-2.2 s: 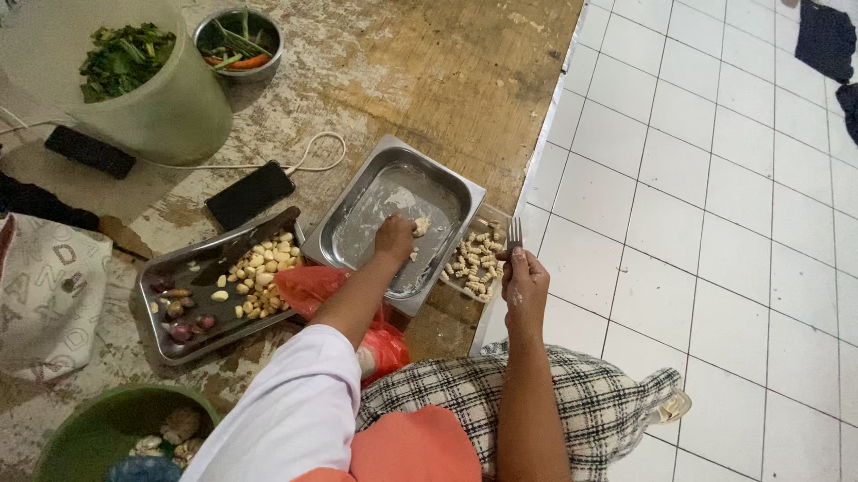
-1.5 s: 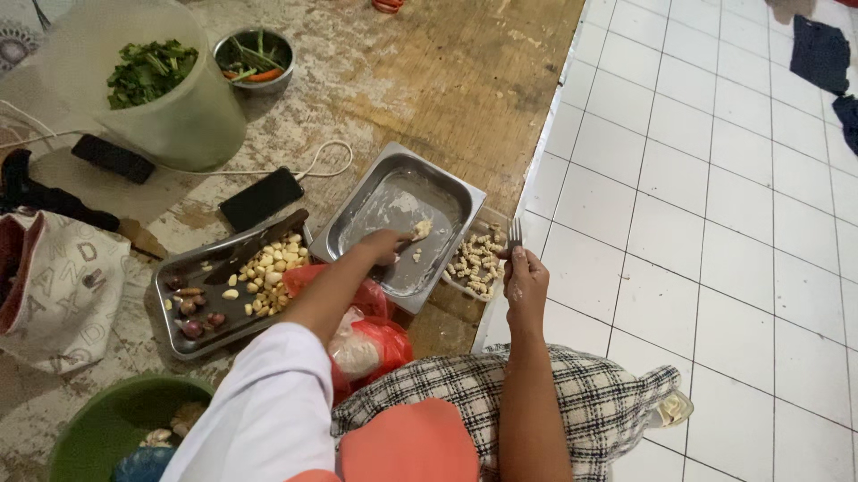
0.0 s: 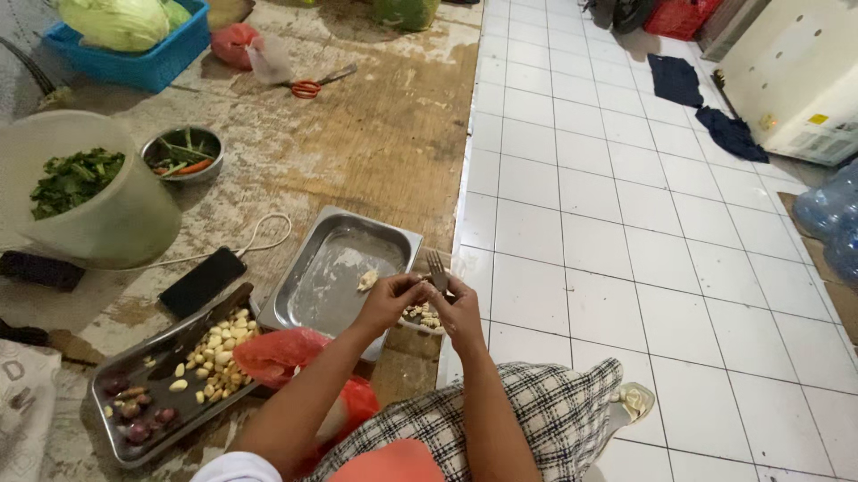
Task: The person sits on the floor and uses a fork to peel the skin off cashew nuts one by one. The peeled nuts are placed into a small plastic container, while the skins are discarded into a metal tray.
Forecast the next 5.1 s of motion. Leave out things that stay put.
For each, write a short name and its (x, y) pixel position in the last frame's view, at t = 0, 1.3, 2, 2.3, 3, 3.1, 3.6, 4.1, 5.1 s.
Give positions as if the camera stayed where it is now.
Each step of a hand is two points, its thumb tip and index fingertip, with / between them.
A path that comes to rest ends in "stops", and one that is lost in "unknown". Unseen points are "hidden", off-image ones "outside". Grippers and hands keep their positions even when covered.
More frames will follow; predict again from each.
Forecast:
metal fork: (440, 278) (445, 277) (441, 274) (449, 275) (452, 283) (453, 289) (451, 300) (452, 304) (442, 310)
left hand: (423, 286)/(429, 288) (424, 281)/(426, 276) (418, 262)/(420, 263) (425, 268)/(429, 266) (428, 287)/(427, 280) (428, 285)/(430, 281) (431, 296)/(431, 289) (442, 306)/(445, 297) (518, 420)/(540, 416)
right hand: (426, 288)/(425, 282) (429, 283)/(429, 277) (435, 281)/(430, 276) (436, 282)/(434, 279) (437, 283)/(442, 284) (438, 287)/(447, 283) (443, 300)/(440, 286) (453, 310)/(450, 297) (449, 314)/(445, 307)

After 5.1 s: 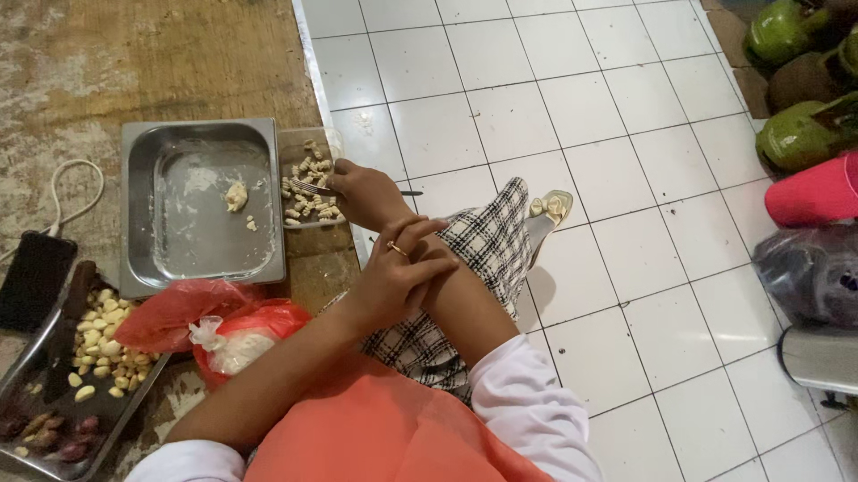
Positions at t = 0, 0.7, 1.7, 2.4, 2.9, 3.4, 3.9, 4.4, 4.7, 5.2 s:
metal fork: (330, 191) (327, 194) (356, 170) (351, 171) (344, 170) (348, 167) (355, 164) (353, 162) (359, 170) (360, 171)
small pale dough piece: hidden hidden hidden (333, 179) (326, 175) (331, 171) (336, 170) (330, 169) (339, 145) (348, 154)
left hand: (435, 273)/(454, 260) (440, 294)/(472, 286) (308, 188)/(309, 174) (322, 180)/(322, 171) (318, 178)/(321, 175) (322, 178)/(322, 162) (328, 174)/(332, 161) (325, 169)/(329, 162) (328, 145)/(329, 139) (345, 145)/(340, 138)
right hand: (338, 192)/(331, 186) (334, 197)/(330, 191) (341, 178)/(344, 158) (335, 179)/(343, 168) (335, 184)/(336, 165) (336, 183)/(340, 163) (338, 179)/(343, 169) (337, 179)/(343, 172) (358, 162)/(347, 170) (360, 164)/(348, 174)

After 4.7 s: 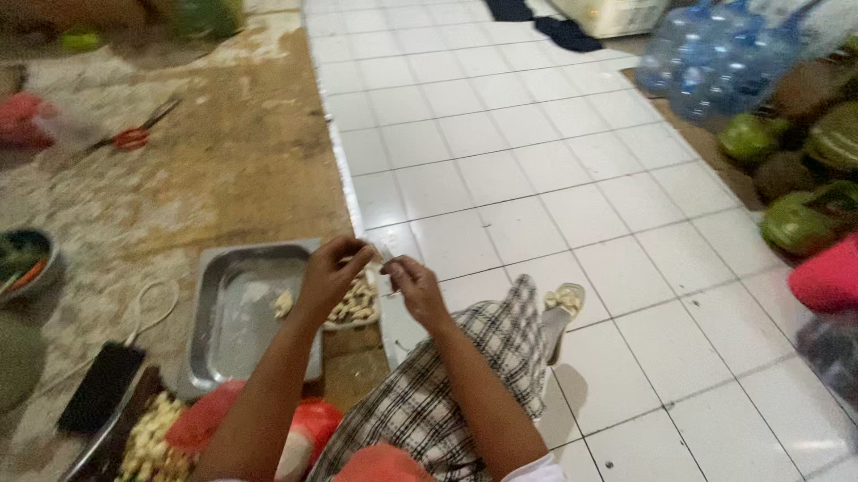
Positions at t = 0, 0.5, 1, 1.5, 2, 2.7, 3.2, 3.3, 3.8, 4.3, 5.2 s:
small pale dough piece: (375, 253) (383, 259) (381, 261) (383, 264) (393, 263) (389, 263) (380, 263) (379, 261) (385, 257) (379, 259) (375, 260)
left hand: (367, 253)/(367, 249) (381, 252)/(376, 247) (379, 256)/(381, 251) (381, 259)/(385, 252) (390, 261)/(394, 260) (390, 262)/(390, 259) (376, 254)/(372, 256) (376, 255)/(374, 255) (381, 256)/(384, 251) (374, 251)/(380, 251) (373, 253)/(373, 250)
right hand: (391, 265)/(383, 273) (393, 266)/(383, 276) (397, 259)/(387, 291) (393, 262)/(390, 293) (396, 266)/(405, 292) (402, 262)/(395, 286) (380, 272)/(388, 292) (382, 270)/(382, 287) (392, 259)/(400, 292) (384, 265)/(385, 287) (375, 267)/(377, 289)

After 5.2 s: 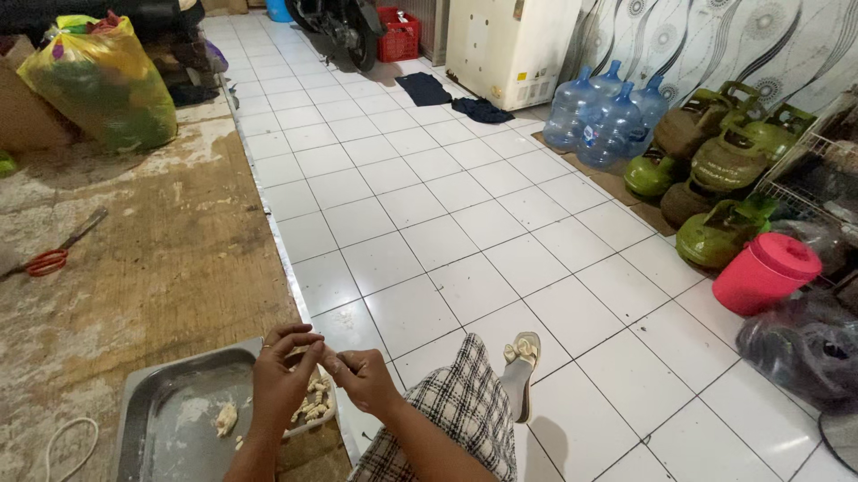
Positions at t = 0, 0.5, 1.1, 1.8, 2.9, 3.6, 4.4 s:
right hand: (325, 360)/(331, 382) (338, 356)/(342, 387) (332, 363)/(343, 391) (345, 345)/(361, 380) (328, 369)/(346, 394) (335, 362)/(357, 389) (341, 349)/(361, 377)

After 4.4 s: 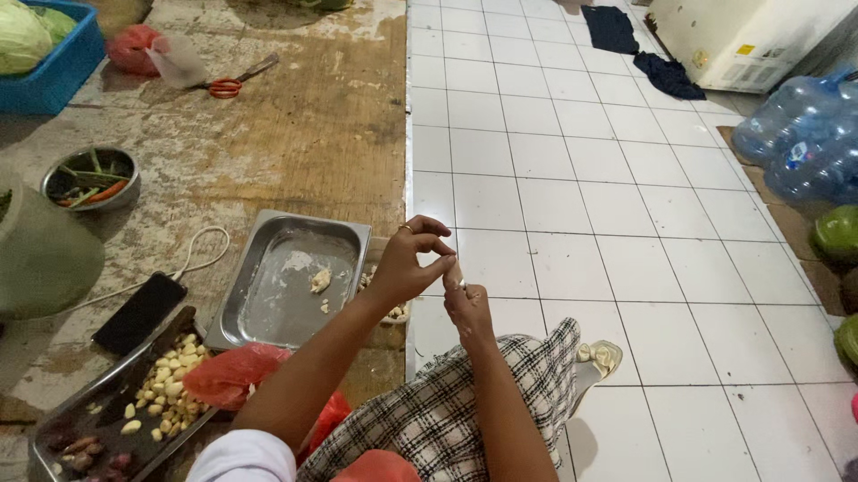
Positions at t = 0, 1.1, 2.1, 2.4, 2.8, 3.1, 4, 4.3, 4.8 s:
small pale dough piece: (453, 270) (449, 252) (449, 248) (448, 249) (436, 253) (438, 252) (437, 250) stops
left hand: (452, 260)/(449, 258) (448, 277)/(448, 264) (449, 260)/(444, 251) (450, 267)/(445, 259) (440, 268)/(433, 263) (440, 262)/(432, 258) (438, 256)/(432, 251) (437, 254)/(431, 249) (433, 249)/(428, 245)
right hand: (452, 271)/(459, 304) (454, 276)/(446, 288) (452, 284)/(446, 290) (454, 284)/(446, 294) (441, 290)/(438, 298) (442, 292)/(439, 298) (437, 292)/(438, 296) stops

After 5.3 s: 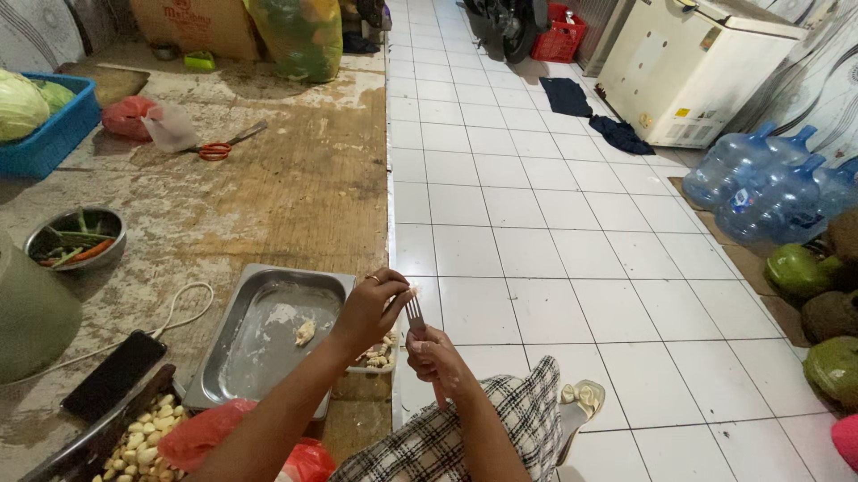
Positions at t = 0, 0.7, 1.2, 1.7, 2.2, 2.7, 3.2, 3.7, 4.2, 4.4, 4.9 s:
metal fork: (420, 332) (418, 336) (416, 334) (415, 331) (416, 331) (420, 335) (428, 341) (436, 344) (430, 347) (420, 349) (411, 352)
small pale dough piece: (412, 291) (406, 296) (402, 299) (400, 299) (401, 301) (406, 310) (392, 305) (368, 336) hidden hidden hidden
left hand: (412, 294)/(408, 292) (409, 301)/(408, 303) (398, 299)/(405, 304) (395, 300)/(405, 306) (395, 302)/(405, 311) (402, 311)/(411, 316) (389, 304)/(396, 309) (373, 342)/(366, 331) (314, 320)/(310, 312) (309, 331)/(301, 329) (317, 332)/(312, 330)
right hand: (413, 342)/(418, 346) (408, 348)/(421, 349) (416, 336)/(426, 351) (416, 326)/(424, 350) (413, 329)/(418, 350) (417, 333)/(424, 358) (426, 347)/(437, 370) (430, 347)/(435, 366) (420, 354)/(428, 367) (411, 357)/(418, 366) (403, 359)/(409, 366)

